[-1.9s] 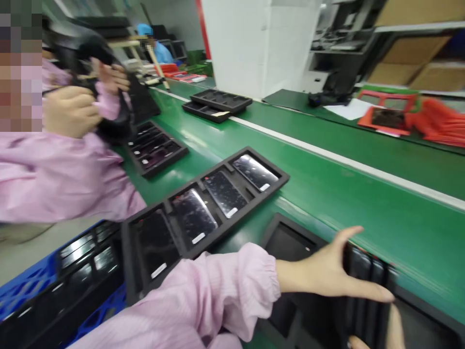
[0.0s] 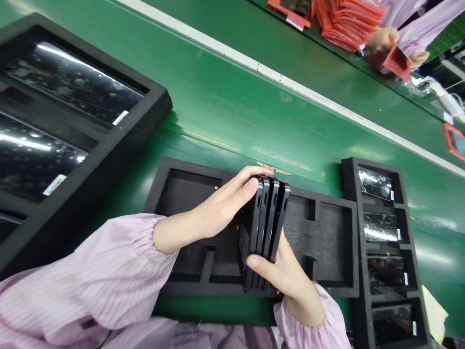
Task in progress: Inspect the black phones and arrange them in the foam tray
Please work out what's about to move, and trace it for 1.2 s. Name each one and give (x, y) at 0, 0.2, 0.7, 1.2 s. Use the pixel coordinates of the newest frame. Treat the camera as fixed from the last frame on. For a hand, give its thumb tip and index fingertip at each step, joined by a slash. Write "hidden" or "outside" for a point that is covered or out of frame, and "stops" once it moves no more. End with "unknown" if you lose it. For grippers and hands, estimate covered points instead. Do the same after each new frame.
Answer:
stack of black phones: (263, 235) (266, 237) (279, 261) (283, 285)
left hand: (264, 172)/(273, 177) (271, 180)/(275, 177) (293, 244)/(280, 223) (297, 305)/(316, 287)
right hand: (246, 254)/(255, 190) (249, 253)/(257, 188) (298, 297)/(241, 237) (263, 235)/(261, 226)

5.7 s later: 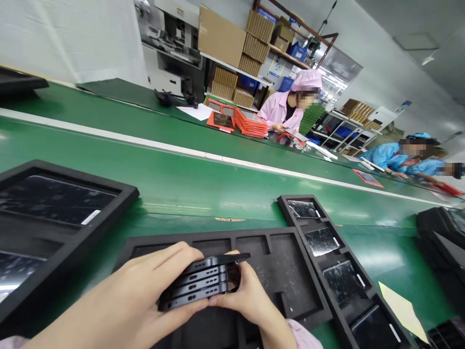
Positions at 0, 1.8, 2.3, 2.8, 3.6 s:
stack of black phones: (200, 281) hidden hidden (228, 298) (226, 310)

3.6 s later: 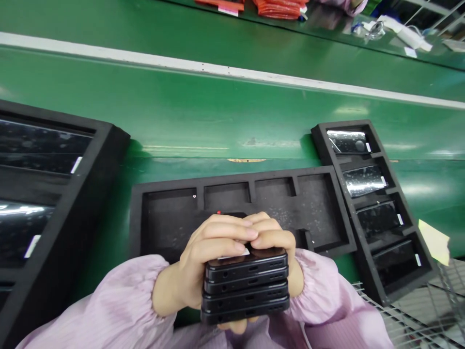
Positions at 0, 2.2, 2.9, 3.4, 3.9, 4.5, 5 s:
stack of black phones: (245, 283) (242, 297) hidden hidden (243, 259) (240, 246) (240, 248)
left hand: (247, 345)/(241, 255) (248, 319)/(239, 255) unknown
right hand: (241, 279)/(247, 249) (248, 272)/(246, 259) unknown

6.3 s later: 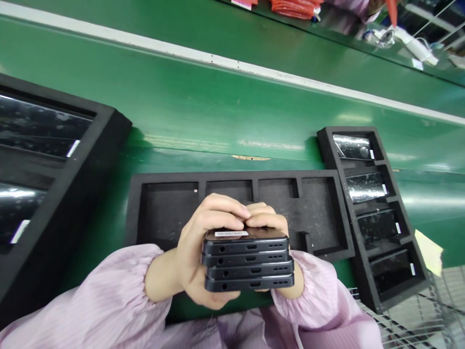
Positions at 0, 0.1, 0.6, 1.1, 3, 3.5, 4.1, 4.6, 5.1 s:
stack of black phones: (247, 258) (246, 265) (246, 272) (246, 273) (241, 266) (242, 273) (246, 266) stops
left hand: (242, 298)/(242, 233) (232, 292)/(242, 234) (224, 287)/(241, 240) (246, 298)/(244, 239) unknown
right hand: (225, 312)/(249, 226) (230, 299)/(252, 227) (222, 283)/(248, 232) (236, 272)/(244, 229) (222, 294)/(244, 231) (242, 262)/(241, 232) (237, 275)/(244, 228) (237, 280)/(246, 227) (219, 307)/(240, 229)

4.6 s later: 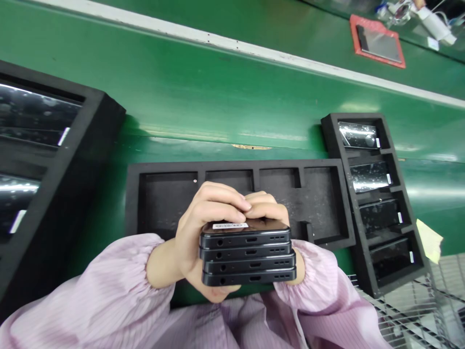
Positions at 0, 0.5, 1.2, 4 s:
stack of black phones: (247, 252) (246, 253) (253, 209) (262, 270)
left hand: (242, 329)/(242, 222) outside/(247, 226) (245, 248)/(239, 190) outside/(272, 216)
right hand: (239, 268)/(248, 215) (221, 293)/(241, 218) (239, 235)/(250, 189) unknown

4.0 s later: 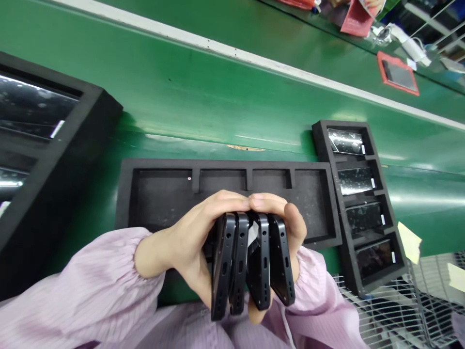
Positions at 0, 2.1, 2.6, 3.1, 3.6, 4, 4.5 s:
stack of black phones: (251, 262) (290, 210) (274, 207) hidden hidden hidden hidden
black phone with exposed battery: hidden (80, 208) (80, 208) (91, 209) (185, 198) (179, 207) (178, 197)
left hand: (229, 340)/(260, 207) (244, 237)/(252, 183) (255, 225)/(248, 190) (6, 189)/(54, 184) unknown

